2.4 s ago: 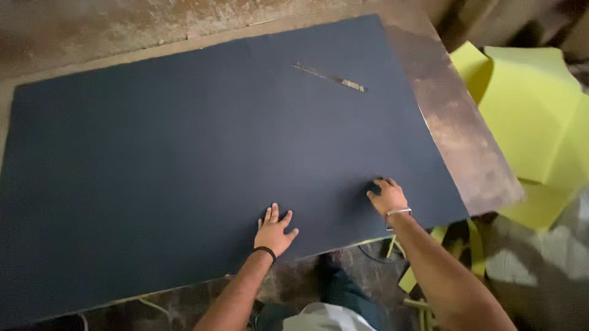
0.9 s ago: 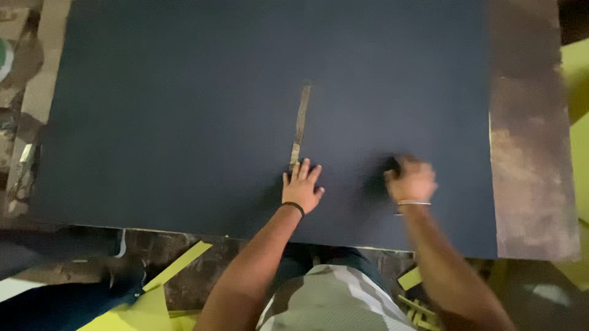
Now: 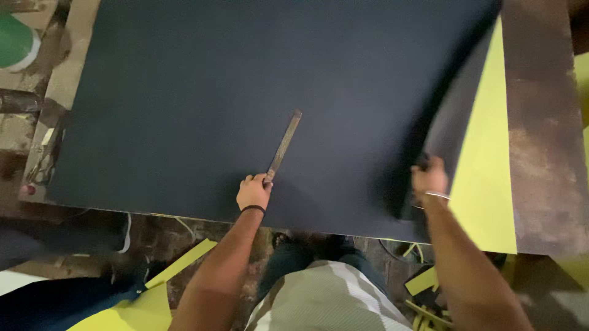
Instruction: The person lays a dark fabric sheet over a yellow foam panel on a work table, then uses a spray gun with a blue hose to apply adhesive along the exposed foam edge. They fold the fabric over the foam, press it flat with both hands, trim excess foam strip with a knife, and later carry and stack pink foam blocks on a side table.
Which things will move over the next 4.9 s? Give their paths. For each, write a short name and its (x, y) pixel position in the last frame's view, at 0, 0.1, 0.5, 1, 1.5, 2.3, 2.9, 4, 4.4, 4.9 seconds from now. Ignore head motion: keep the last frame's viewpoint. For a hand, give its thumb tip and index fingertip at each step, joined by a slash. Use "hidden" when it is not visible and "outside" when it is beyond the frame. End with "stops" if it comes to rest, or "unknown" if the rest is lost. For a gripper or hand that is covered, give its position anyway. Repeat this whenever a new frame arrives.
dark fabric sheet: (276, 110) (262, 108) (243, 113) (205, 120) (182, 116) (174, 110) stops
long flat metal knife: (283, 147) (284, 148) (186, 126) hidden hidden hidden hidden hidden hidden hidden
metal spray gun: hidden hidden (14, 101) (14, 101) (14, 101) (14, 101) (14, 101) outside outside (97, 68)
blue air hose: hidden hidden hidden hidden hidden hidden hidden hidden outside (56, 192)
left hand: (270, 183)/(263, 175) (267, 183)/(263, 181) (190, 149)/(187, 144) (70, 132)/(77, 130) (152, 125)/(147, 122) (162, 162)/(147, 158) (135, 168)/(134, 170) (39, 108)/outside outside (52, 125)/(2, 66)
right hand: (414, 167)/(428, 160) (372, 157)/(382, 149) (219, 152)/(228, 140) (212, 159)/(218, 153) (241, 174)/(250, 166) (242, 184)/(249, 166) (164, 157)/(172, 136) (99, 171)/(111, 162) (25, 173)/(41, 136) (101, 114)/(121, 99)

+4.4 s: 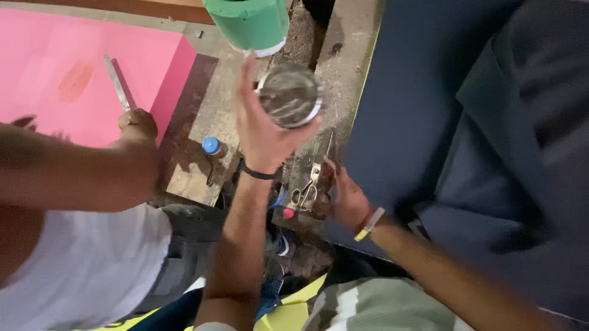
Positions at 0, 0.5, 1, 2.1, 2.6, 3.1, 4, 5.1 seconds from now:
metal spray gun: (291, 101) (573, 116) outside outside outside outside outside outside
blue air hose: (279, 200) (413, 257) (566, 271) outside outside outside outside outside
left hand: (320, 116)/(246, 60) (536, 199)/(504, 105) (509, 246)/(491, 249) outside outside outside outside outside
right hand: (311, 203)/(329, 158) (486, 163)/(523, 149) outside outside outside outside outside outside

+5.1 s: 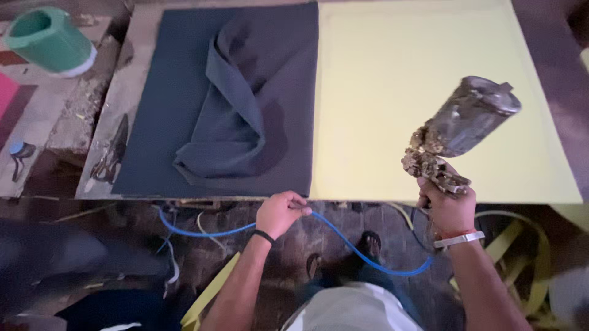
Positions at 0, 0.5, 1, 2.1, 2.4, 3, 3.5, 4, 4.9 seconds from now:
metal spray gun: (453, 136) (514, 142) (507, 100) (559, 151) (580, 79) outside outside outside (576, 145)
blue air hose: (331, 226) (366, 219) (366, 205) (402, 218) (394, 193) (422, 209) (426, 211) (427, 198) (418, 230)
left hand: (310, 211)/(302, 204) (347, 205)/(338, 198) (342, 191)/(332, 187) (386, 198)/(376, 190) (372, 180)/(361, 174) (401, 196)/(391, 190) (403, 195)/(393, 189) (403, 189)/(393, 186) (398, 211)/(388, 199)
right hand: (422, 179)/(425, 172) (473, 183)/(482, 172) (471, 146)/(475, 132) (519, 187)/(519, 188) (529, 127)/(537, 116) outside (581, 176)/(579, 179) outside (534, 184)/(537, 174)

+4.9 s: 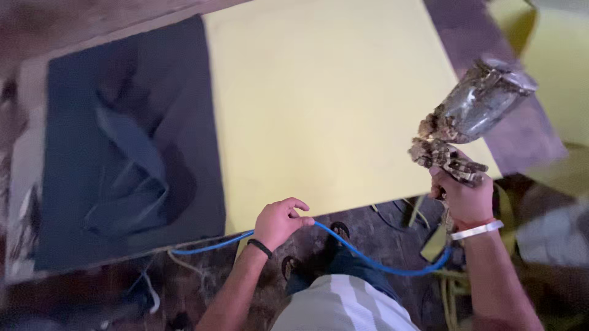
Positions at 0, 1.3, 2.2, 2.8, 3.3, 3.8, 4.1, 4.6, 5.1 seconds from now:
metal spray gun: (465, 121) (300, 176) (372, 21) (544, 70) (582, 197) (374, 172) (221, 173) (95, 181) outside
blue air hose: (336, 237) (223, 315) (260, 230) (327, 228) (351, 278) (250, 306) outside outside outside
left hand: (313, 223)/(305, 211) (241, 272)/(232, 257) (252, 226)/(242, 220) (305, 213)/(297, 205) (325, 244)/(320, 228) (254, 264)/(247, 245) (167, 303)/(156, 291) (116, 327)/(110, 313) (73, 246)/(61, 229)
right hand: (433, 169)/(438, 156) (331, 197)/(336, 192) (354, 86)/(363, 64) (474, 126)/(470, 136) (508, 217)/(522, 208) (372, 194)/(372, 186) (257, 189)/(260, 180) (162, 192)/(166, 181) (72, 216)/(78, 180)

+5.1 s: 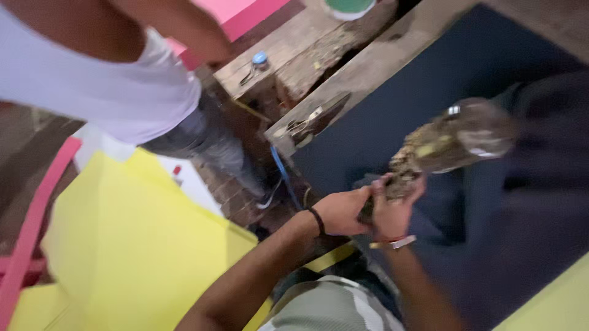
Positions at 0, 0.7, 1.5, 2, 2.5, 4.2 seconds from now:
dark fabric sheet: (469, 193) (469, 193) (462, 217) (463, 196) (473, 191) (516, 267)
metal spray gun: (437, 152) (341, 49) (360, 68) (364, 56) stops
blue air hose: (283, 173) (288, 149) (290, 135) (281, 137) (281, 137) hidden
left hand: (371, 225)/(374, 198) (325, 96)/(323, 96) (337, 106)/(335, 97) (372, 203)/(383, 192) (408, 226)/(435, 230) outside
right hand: (378, 186)/(420, 173) (361, 160)/(375, 150) (399, 252)/(436, 286) (432, 278)/(444, 294) (405, 237)/(427, 234) unknown

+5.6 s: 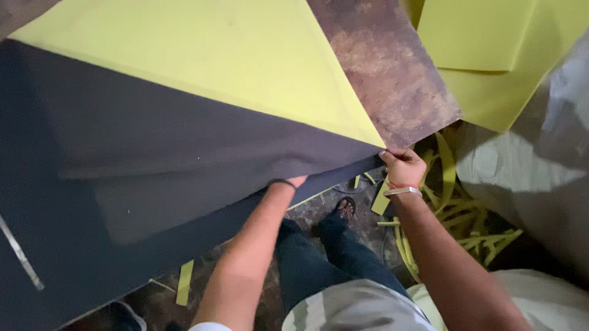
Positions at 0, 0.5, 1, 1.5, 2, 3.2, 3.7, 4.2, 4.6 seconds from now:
dark fabric sheet: (147, 170) (161, 162) (137, 160) (137, 160) (140, 165) (144, 147) (138, 155) (161, 124) (185, 108)
left hand: (314, 155)/(305, 145) (370, 139)/(366, 108) (281, 200)/(265, 177) (176, 226)/(158, 235) (140, 145)/(149, 143) outside (177, 132)/(162, 110) (130, 43)/(112, 28) (114, 3)/outside
right hand: (384, 151)/(389, 150) (392, 154)/(409, 150) (308, 180)/(306, 160) (308, 155)/(323, 122) (298, 166)/(315, 135) (228, 56)/(229, 9) outside outside outside

